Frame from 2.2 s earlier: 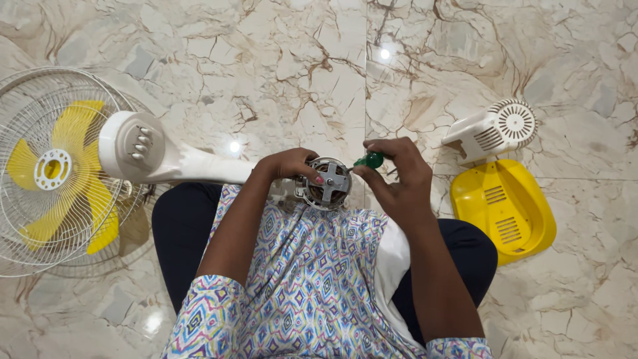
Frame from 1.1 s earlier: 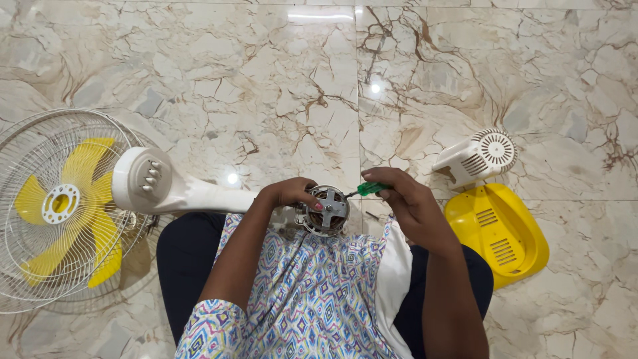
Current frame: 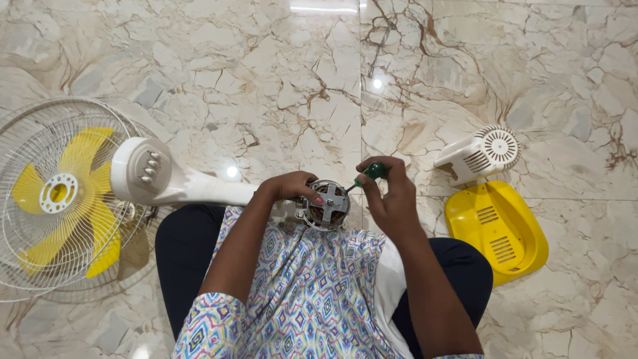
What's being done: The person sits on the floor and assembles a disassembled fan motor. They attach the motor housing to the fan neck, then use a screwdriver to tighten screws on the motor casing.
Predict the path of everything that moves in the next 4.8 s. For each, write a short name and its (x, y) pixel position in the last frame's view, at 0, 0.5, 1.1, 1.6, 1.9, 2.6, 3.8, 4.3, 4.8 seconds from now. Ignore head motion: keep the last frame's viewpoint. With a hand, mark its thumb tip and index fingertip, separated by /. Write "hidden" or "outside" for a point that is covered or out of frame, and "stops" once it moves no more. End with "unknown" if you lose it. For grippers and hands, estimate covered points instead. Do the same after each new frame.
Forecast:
green-handled screwdriver: (366, 177) (362, 181) (363, 191) (359, 182) (364, 190) (367, 183) (361, 185) (352, 189) (347, 189)
left hand: (319, 202)/(319, 193) (318, 202)/(317, 194) (319, 201)/(318, 192) (319, 200)/(318, 192) (318, 200)/(318, 192) (321, 184)/(318, 173) (313, 210)/(318, 180) stops
right hand: (361, 175)/(373, 162) (356, 189)/(363, 172) (386, 189)/(374, 187) (358, 183)/(354, 171) (336, 182)/(357, 180) (343, 178)/(343, 175) (404, 180)/(384, 186) (387, 184)/(370, 193) (371, 183)/(362, 198)

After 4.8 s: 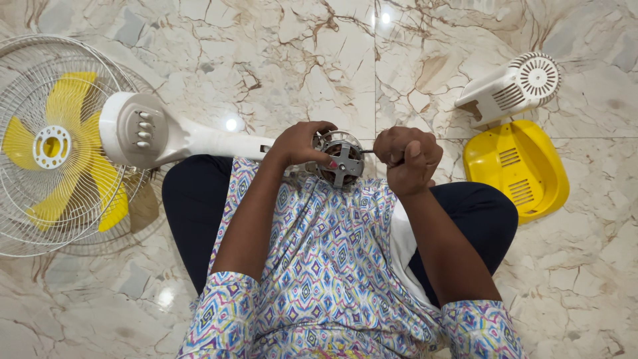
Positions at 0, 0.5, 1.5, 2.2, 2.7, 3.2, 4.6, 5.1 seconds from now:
green-handled screwdriver: (384, 152) (380, 146) (384, 157) (365, 163) (349, 136) (391, 150) (394, 133) (414, 126)
right hand: (417, 145)/(400, 160) (399, 130)/(392, 124) (378, 158)/(392, 138) (355, 165)/(358, 145) (321, 131)/(344, 125) (372, 137)/(376, 142) (403, 132)/(407, 99) (437, 107)/(447, 96)

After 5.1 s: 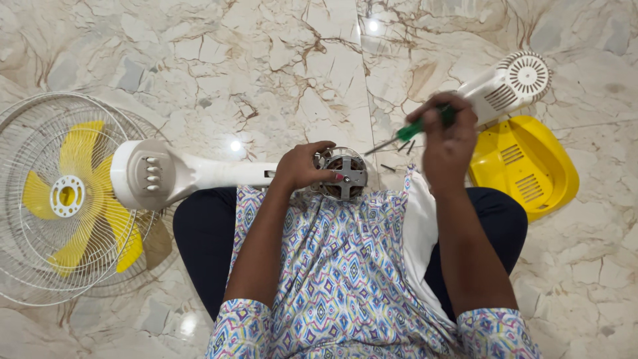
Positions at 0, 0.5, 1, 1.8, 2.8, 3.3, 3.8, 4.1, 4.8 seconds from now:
green-handled screwdriver: (407, 133) (436, 153) (441, 156) (391, 186) (387, 193) (384, 194) (395, 187) (391, 194) (384, 207)
dark metal screw: (404, 146) (404, 146) (397, 152) (358, 200) hidden hidden hidden hidden hidden
right hand: (427, 111)/(435, 100) (412, 141)/(412, 130) (410, 145)/(406, 144) (376, 189)/(374, 178) (366, 198)/(365, 190) (362, 202)/(356, 188) (369, 185)/(379, 178) (446, 187)/(431, 188) (437, 220)/(413, 216)

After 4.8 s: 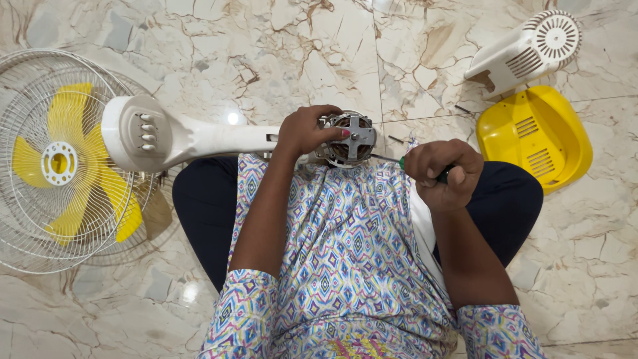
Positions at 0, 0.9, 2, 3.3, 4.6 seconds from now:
green-handled screwdriver: (406, 164) (402, 166) (398, 156) (401, 145) (406, 156)
right hand: (465, 175)/(436, 174) (452, 184)/(427, 181) (421, 158)/(411, 136) (410, 149)/(421, 125) (397, 168)/(432, 140)

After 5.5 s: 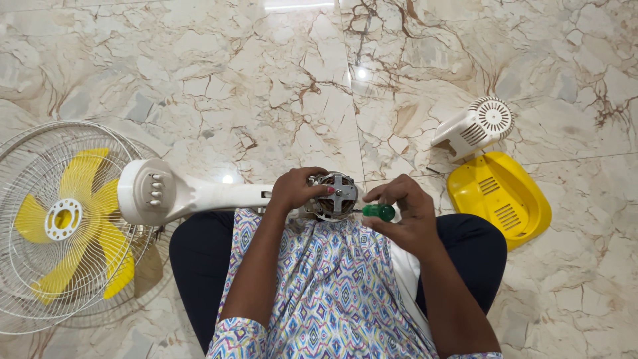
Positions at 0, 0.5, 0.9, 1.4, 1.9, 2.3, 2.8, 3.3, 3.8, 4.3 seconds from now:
green-handled screwdriver: (374, 210) (370, 206) (371, 215) (373, 205) (371, 215) (374, 223) (370, 216) (376, 226) (371, 209) (367, 210)
right hand: (365, 223)/(384, 204) (377, 214)/(363, 194) (368, 234)/(371, 210) (376, 204)/(374, 199) (359, 227)/(368, 210) (355, 233)/(357, 220) (360, 236)/(362, 209) (362, 246)/(365, 227) (379, 217)/(362, 209) (355, 222)/(370, 200)

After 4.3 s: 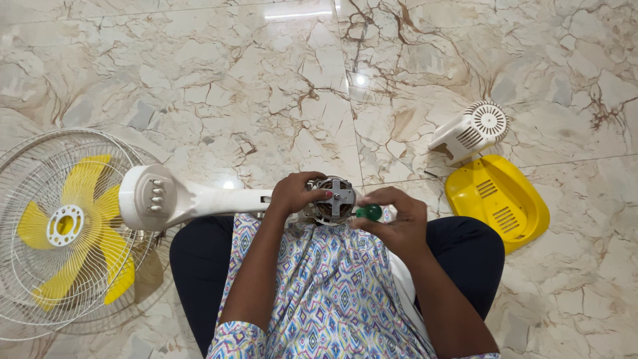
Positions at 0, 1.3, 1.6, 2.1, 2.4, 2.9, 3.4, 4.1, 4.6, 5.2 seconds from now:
green-handled screwdriver: (367, 212) (371, 207) (376, 218) (368, 216) (362, 212) (373, 217) (377, 223) (364, 209) (374, 204) (366, 207)
right hand: (355, 224)/(369, 203) (369, 210)/(367, 202) (356, 225)/(377, 213) (372, 228)/(358, 210) (356, 221)/(352, 203) (349, 228)/(379, 213) (371, 244)/(364, 215) (361, 212)/(357, 194) (366, 197)/(376, 180) (361, 215)/(373, 195)

